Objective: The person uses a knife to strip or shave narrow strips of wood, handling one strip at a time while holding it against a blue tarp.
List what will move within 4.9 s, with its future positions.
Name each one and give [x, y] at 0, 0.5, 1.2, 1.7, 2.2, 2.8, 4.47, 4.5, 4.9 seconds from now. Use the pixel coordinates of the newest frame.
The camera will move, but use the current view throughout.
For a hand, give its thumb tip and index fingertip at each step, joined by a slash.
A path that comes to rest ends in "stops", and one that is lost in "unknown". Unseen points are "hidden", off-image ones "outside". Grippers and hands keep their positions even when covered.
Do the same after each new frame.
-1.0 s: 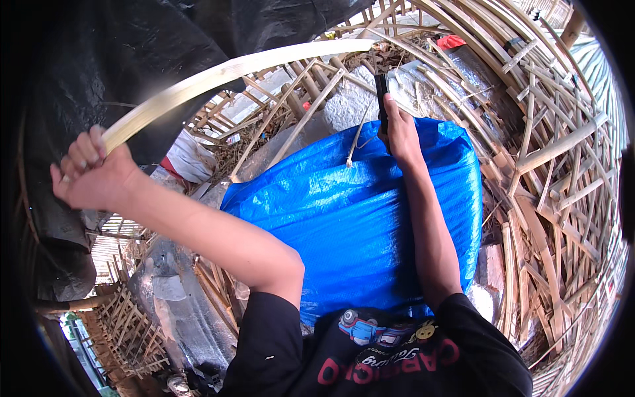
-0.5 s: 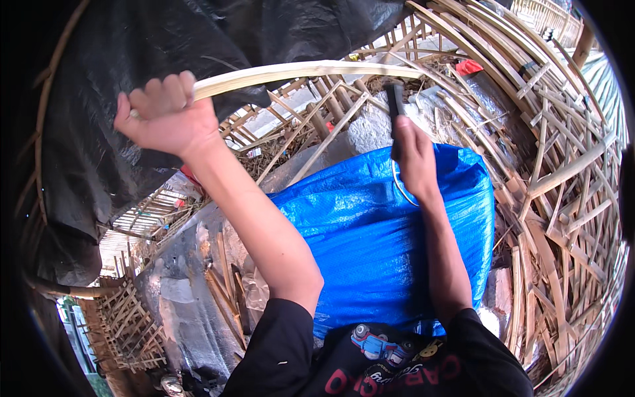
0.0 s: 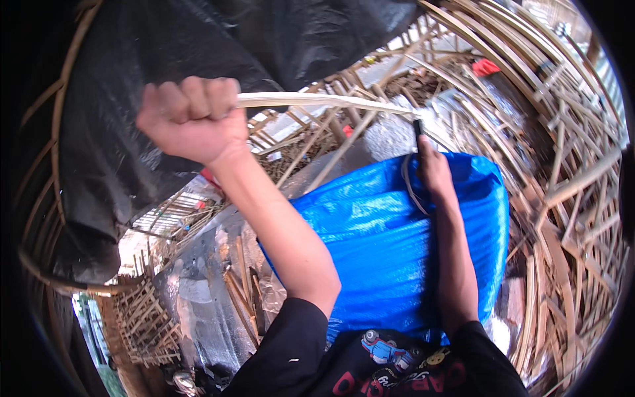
long pale bamboo strip: [317, 99] [331, 102] [337, 87] [355, 79] [331, 71] [355, 71] [390, 86] [385, 87] [403, 92]
black-handled knife: [418, 127] [433, 120] [403, 117] [370, 142] [365, 147] [378, 140] [403, 123] [413, 116] [398, 119]
left hand: [148, 93]/[177, 123] [106, 153]/[141, 171] [178, 78]/[214, 111] [209, 56]/[244, 99] [217, 57]/[246, 97] [201, 75]/[241, 114] [143, 120]/[194, 143] [140, 125]/[187, 146] [220, 62]/[245, 103]
right hand: [423, 137]/[418, 165] [431, 134]/[424, 155] [412, 143]/[404, 173] [383, 176]/[383, 205] [382, 185]/[383, 214] [394, 174]/[391, 209] [417, 159]/[406, 188] [421, 152]/[410, 182] [407, 146]/[401, 172]

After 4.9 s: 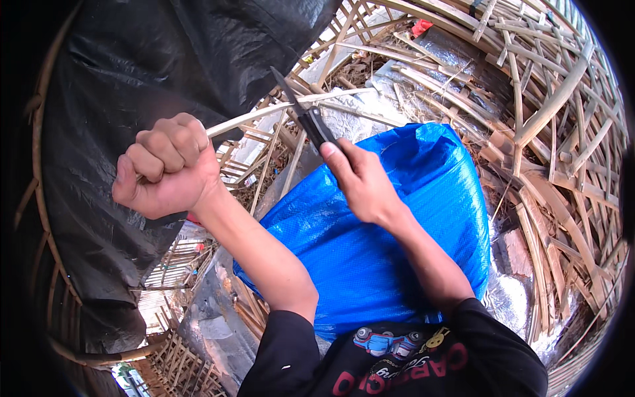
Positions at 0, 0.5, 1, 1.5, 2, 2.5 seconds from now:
long pale bamboo strip: [282, 105] [249, 87] [234, 111] [219, 139] [249, 114] [230, 145]
black-handled knife: [312, 122] [338, 114] [310, 136] [361, 104] [371, 103] [330, 110]
left hand: [118, 166]/[154, 180] [100, 199]/[132, 202] [145, 134]/[177, 151] [115, 177]/[147, 184] [94, 228]/[117, 230] [89, 312]/[116, 296]
right hand: [326, 147]/[335, 171] [347, 130]/[348, 163] [327, 152]/[330, 188] [369, 119]/[364, 147] [379, 114]/[373, 140] [351, 125]/[356, 146]

